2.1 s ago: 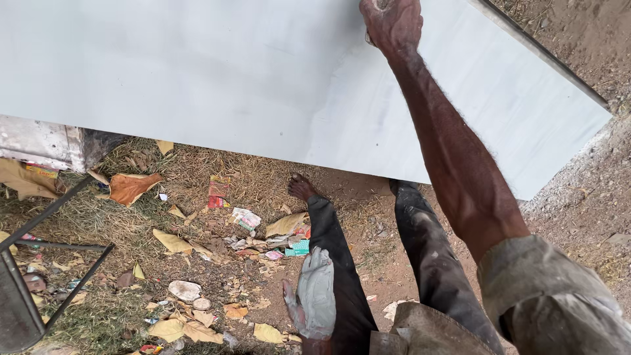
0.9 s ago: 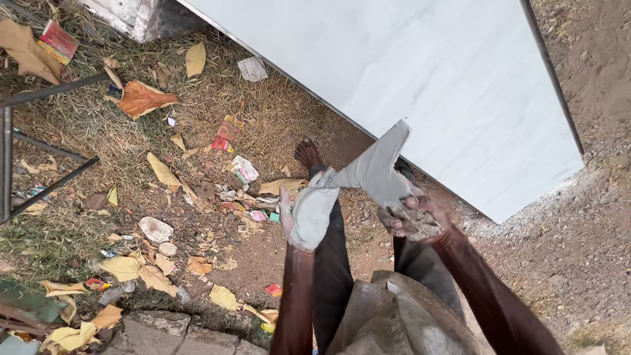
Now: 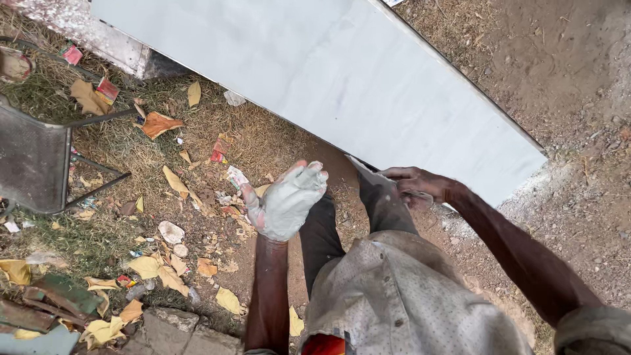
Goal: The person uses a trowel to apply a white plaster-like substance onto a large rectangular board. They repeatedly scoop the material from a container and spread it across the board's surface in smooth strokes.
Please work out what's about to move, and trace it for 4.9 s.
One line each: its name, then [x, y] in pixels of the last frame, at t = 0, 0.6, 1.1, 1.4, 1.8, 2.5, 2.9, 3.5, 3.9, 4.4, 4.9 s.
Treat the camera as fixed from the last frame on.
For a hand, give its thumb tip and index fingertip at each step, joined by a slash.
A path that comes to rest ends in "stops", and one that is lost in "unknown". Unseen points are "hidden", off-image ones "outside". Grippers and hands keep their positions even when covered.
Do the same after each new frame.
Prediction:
wide plaster-coated trowel: [380, 184] [387, 286] outside outside outside outside outside outside outside outside outside
left hand: [245, 185]/[308, 162] [306, 241]/[375, 248] outside outside outside outside outside outside outside outside outside
right hand: [393, 191]/[376, 178] [407, 291]/[373, 264] outside outside outside outside outside outside outside outside outside

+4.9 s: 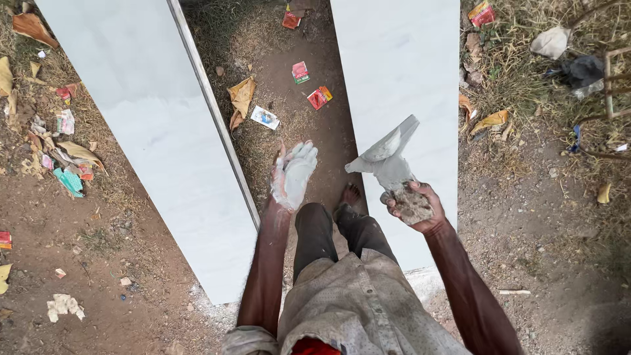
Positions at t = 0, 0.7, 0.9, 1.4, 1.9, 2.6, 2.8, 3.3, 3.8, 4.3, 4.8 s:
wide plaster-coated trowel: [392, 169] outside outside outside outside outside outside outside outside outside outside
left hand: [278, 151]/[301, 141] [270, 74]/[289, 73] [267, 73]/[286, 73] [278, 67]/[297, 70] [282, 67]/[301, 69] outside outside outside [276, 34]/[296, 39] [281, 52]/[300, 58] [284, 58]/[303, 61]
right hand: [411, 185]/[391, 178] outside outside outside outside outside [330, 13]/outside outside outside outside [342, 9]/outside

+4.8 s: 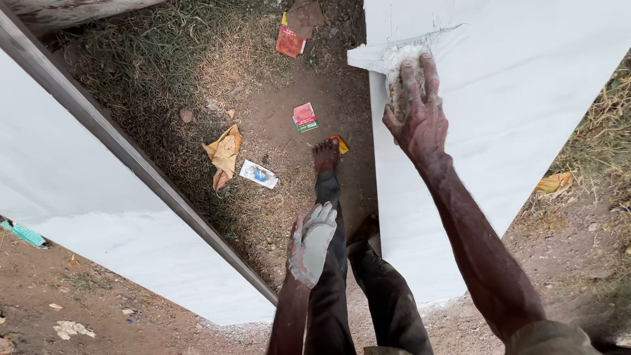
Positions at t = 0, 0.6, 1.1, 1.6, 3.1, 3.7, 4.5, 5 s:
wide plaster-coated trowel: [404, 64] [400, 188] [457, 199] [527, 88] [481, 14] [457, 145] [452, 77] outside
left hand: [293, 223]/[320, 204] [327, 169]/[355, 159] [382, 166]/[429, 149] [353, 131]/[381, 114] [331, 210]/[347, 199] [353, 195]/[367, 182] [297, 148]/[337, 125] [283, 203]/[310, 189]
right hand: [386, 109]/[408, 63] [393, 227]/[410, 184] [459, 240]/[453, 190] [567, 129]/[498, 105] [454, 68]/[489, 9] [436, 179]/[462, 146] [438, 122]/[464, 71] outside

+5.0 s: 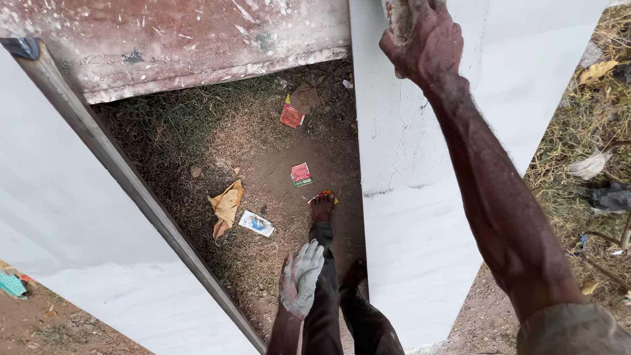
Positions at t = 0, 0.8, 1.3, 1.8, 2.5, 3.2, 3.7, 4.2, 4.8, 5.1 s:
wide plaster-coated trowel: [396, 12] [388, 43] [389, 191] [447, 322] [487, 328] [526, 26] [506, 20] [496, 43] [468, 150] [454, 188]
left hand: [287, 255]/[310, 242] [296, 257]/[318, 244] [299, 289]/[321, 267] [342, 271]/[380, 269] [438, 345]/[469, 296] [366, 221]/[377, 210] [362, 237]/[376, 228] [370, 236]/[380, 229] [378, 260]/[386, 250] [386, 258]/[392, 247]
right hand: [389, 37]/outside [384, 68]/[406, 31] [381, 220]/[394, 190] outside/[435, 309] outside/[478, 313] [521, 61]/[543, 20] [499, 22]/[511, 25] [492, 59]/[515, 27] [450, 180]/[476, 152] [437, 211]/[459, 188]

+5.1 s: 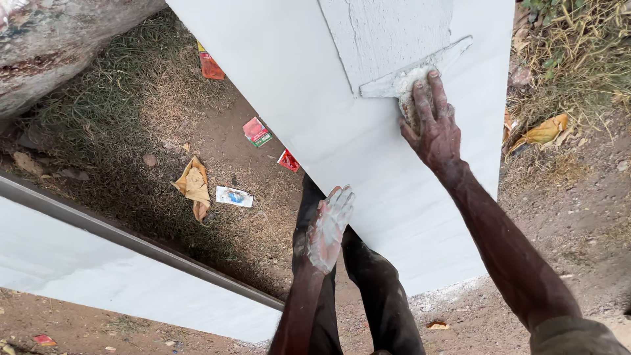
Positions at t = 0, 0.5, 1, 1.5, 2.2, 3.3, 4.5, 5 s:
wide plaster-coated trowel: [414, 86] [355, 209] outside outside outside [481, 257] outside outside
left hand: [318, 205]/[340, 187] [300, 162]/[347, 133] [216, 166]/[260, 134] [236, 211]/[268, 190] [238, 210]/[272, 187] [320, 195]/[382, 167] [276, 100]/[318, 85] [288, 176]/[318, 163]
right hand: [402, 127]/[417, 84] [365, 265]/[362, 215] [335, 5]/outside outside outside [473, 318]/[452, 263] outside outside

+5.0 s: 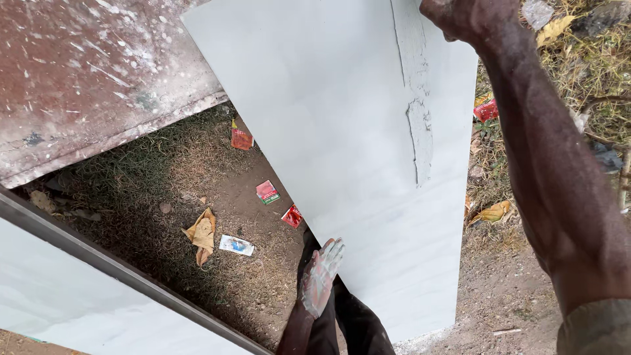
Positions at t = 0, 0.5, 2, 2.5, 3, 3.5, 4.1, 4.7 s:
wide plaster-coated trowel: [446, 23] [438, 17] outside [440, 63] [440, 163] [450, 226] [408, 239] [371, 2]
left hand: [315, 253]/[334, 240] [325, 246]/[343, 234] [315, 251]/[336, 236] [328, 256]/[347, 242] [342, 284]/[355, 271] [382, 227]/[393, 220] [307, 215]/[352, 187] [275, 276]/[300, 257]
right hand: [432, 19]/outside [431, 49]/outside outside [433, 107]/[454, 56] [428, 190]/[447, 162] [440, 253]/[460, 222] [412, 263]/[412, 224] [368, 30]/outside

